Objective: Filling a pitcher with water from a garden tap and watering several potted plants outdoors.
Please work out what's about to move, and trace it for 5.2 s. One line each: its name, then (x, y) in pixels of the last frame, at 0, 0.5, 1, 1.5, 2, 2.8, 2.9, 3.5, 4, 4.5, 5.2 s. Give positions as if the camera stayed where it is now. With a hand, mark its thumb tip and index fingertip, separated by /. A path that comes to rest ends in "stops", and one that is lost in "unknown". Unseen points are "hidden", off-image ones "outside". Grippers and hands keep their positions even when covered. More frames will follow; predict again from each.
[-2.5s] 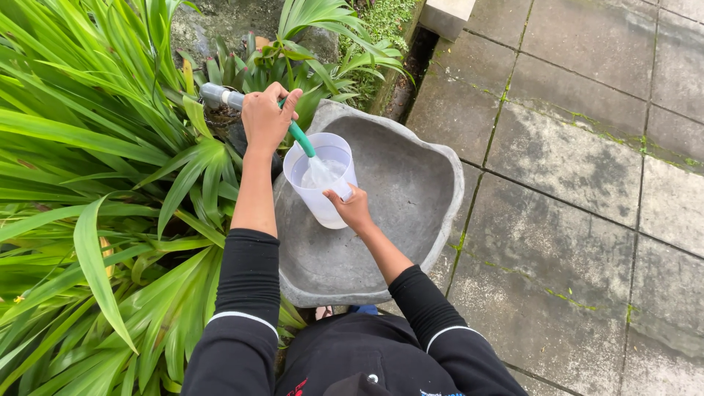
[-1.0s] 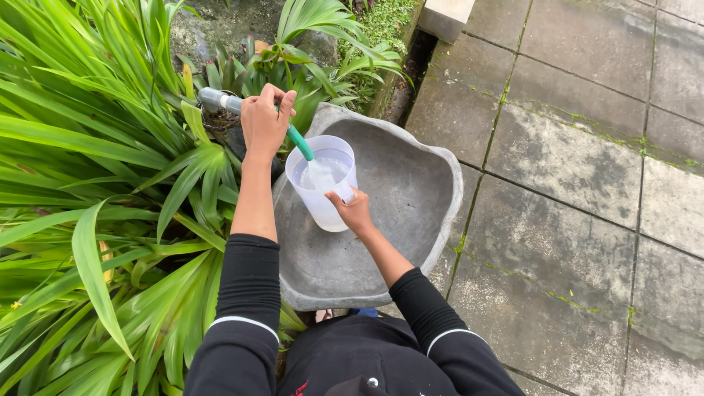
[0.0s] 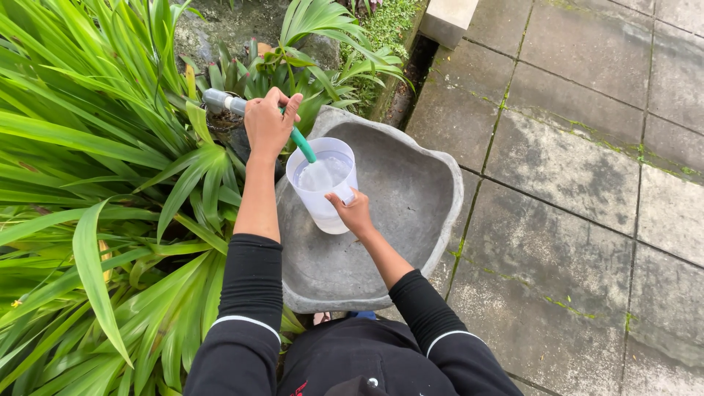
translucent plastic pitcher: (323, 185) (324, 185) (323, 184) (325, 184) (326, 184) (325, 184) (325, 184) (337, 186) (382, 200) (559, 221) outside
green tap handle: (280, 109) (281, 109) (282, 109) (281, 108) (281, 108) (282, 110) (281, 110) (282, 107) (290, 105) (350, 117) hidden
left hand: (302, 96)/(287, 108) (303, 94)/(287, 107) (304, 96)/(285, 107) (296, 95)/(286, 108) (295, 96)/(287, 109) (300, 107)/(292, 118) (300, 108)/(291, 118) (300, 108)/(288, 117) (303, 103)/(295, 105) (523, 178)/(514, 152) outside
right hand: (325, 195)/(332, 191) (326, 194)/(332, 192) (326, 194)/(332, 193) (328, 195)/(334, 193) (329, 195)/(335, 195) (327, 193)/(334, 192) (327, 193)/(333, 191) (339, 200)/(344, 204) (386, 216)/(387, 221) (575, 259)/(568, 261) outside

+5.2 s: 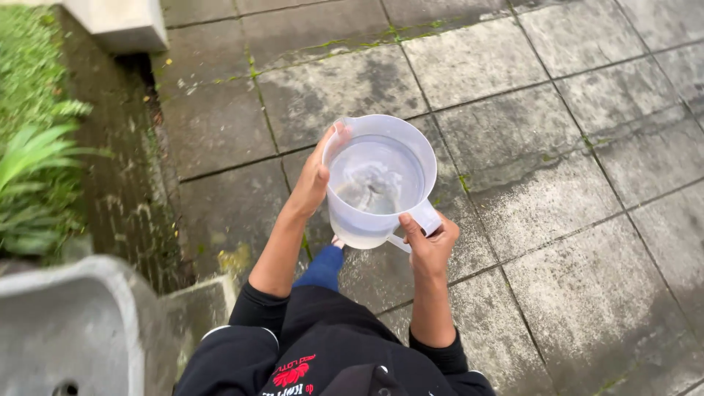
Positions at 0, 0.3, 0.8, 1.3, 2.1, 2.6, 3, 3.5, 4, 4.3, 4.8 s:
translucent plastic pitcher: (376, 179) (447, 74) outside outside outside outside outside outside outside outside outside
left hand: (318, 171)/(341, 128) (404, 64)/(423, 32) outside outside outside outside outside outside outside outside outside
right hand: (403, 216)/(407, 213) (463, 121)/(464, 124) (567, 18)/(563, 22) outside outside outside outside outside outside outside outside

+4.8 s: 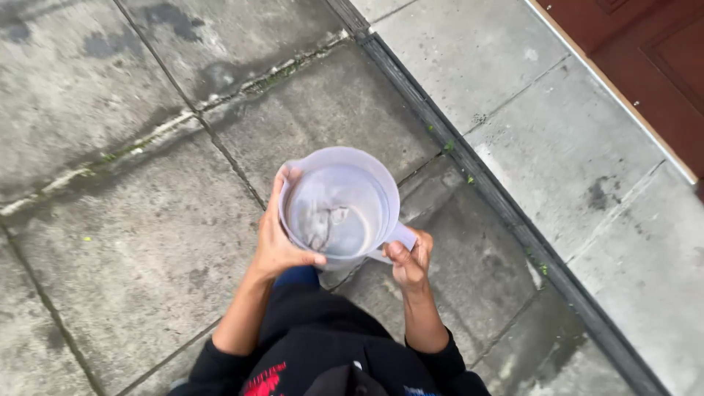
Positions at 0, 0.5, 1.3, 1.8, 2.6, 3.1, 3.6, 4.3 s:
translucent plastic pitcher: (340, 207) (404, 6) outside outside outside outside outside outside
left hand: (323, 258)/(279, 168) (391, 20)/outside outside outside outside outside outside outside
right hand: (395, 247)/(388, 246) (436, 45)/(431, 52) outside outside outside outside outside outside

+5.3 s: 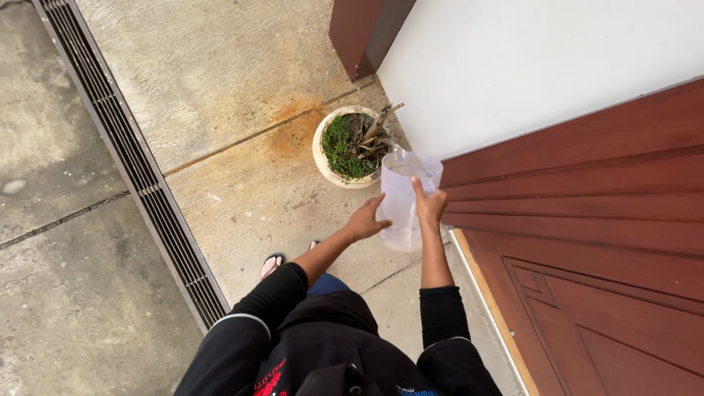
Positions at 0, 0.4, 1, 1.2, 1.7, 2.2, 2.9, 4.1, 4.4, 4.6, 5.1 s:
translucent plastic pitcher: (408, 200) (400, 208) (369, 173) (315, 127) (108, 45) outside outside outside outside outside outside
left hand: (392, 224)/(383, 190) (386, 225)/(376, 196) (340, 169)/(330, 159) (274, 130)/(270, 112) (7, 46)/(62, 19) outside outside outside outside outside outside
right hand: (412, 177)/(416, 191) (403, 183)/(408, 196) (375, 177)/(379, 191) (329, 143)/(335, 153) (143, 57)/(163, 66) outside outside outside outside outside outside

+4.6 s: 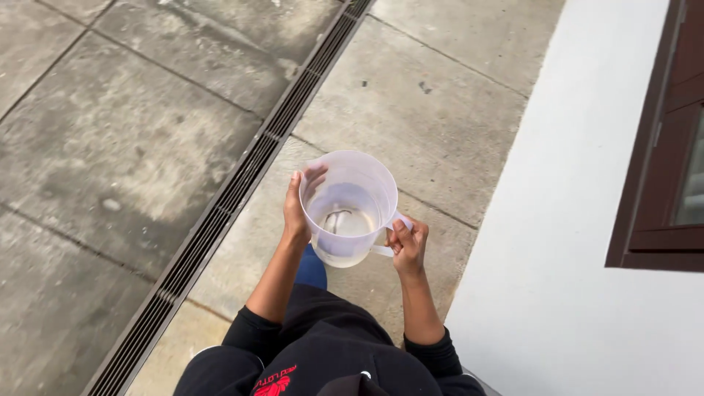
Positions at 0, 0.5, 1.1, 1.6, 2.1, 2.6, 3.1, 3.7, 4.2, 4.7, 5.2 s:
translucent plastic pitcher: (348, 207) (431, 68) outside outside outside outside outside outside outside outside outside
left hand: (294, 173)/(318, 165) (396, 33)/(412, 43) outside outside outside outside outside outside outside outside outside
right hand: (399, 221)/(395, 240) (467, 89)/(461, 106) outside outside outside outside outside outside outside outside outside

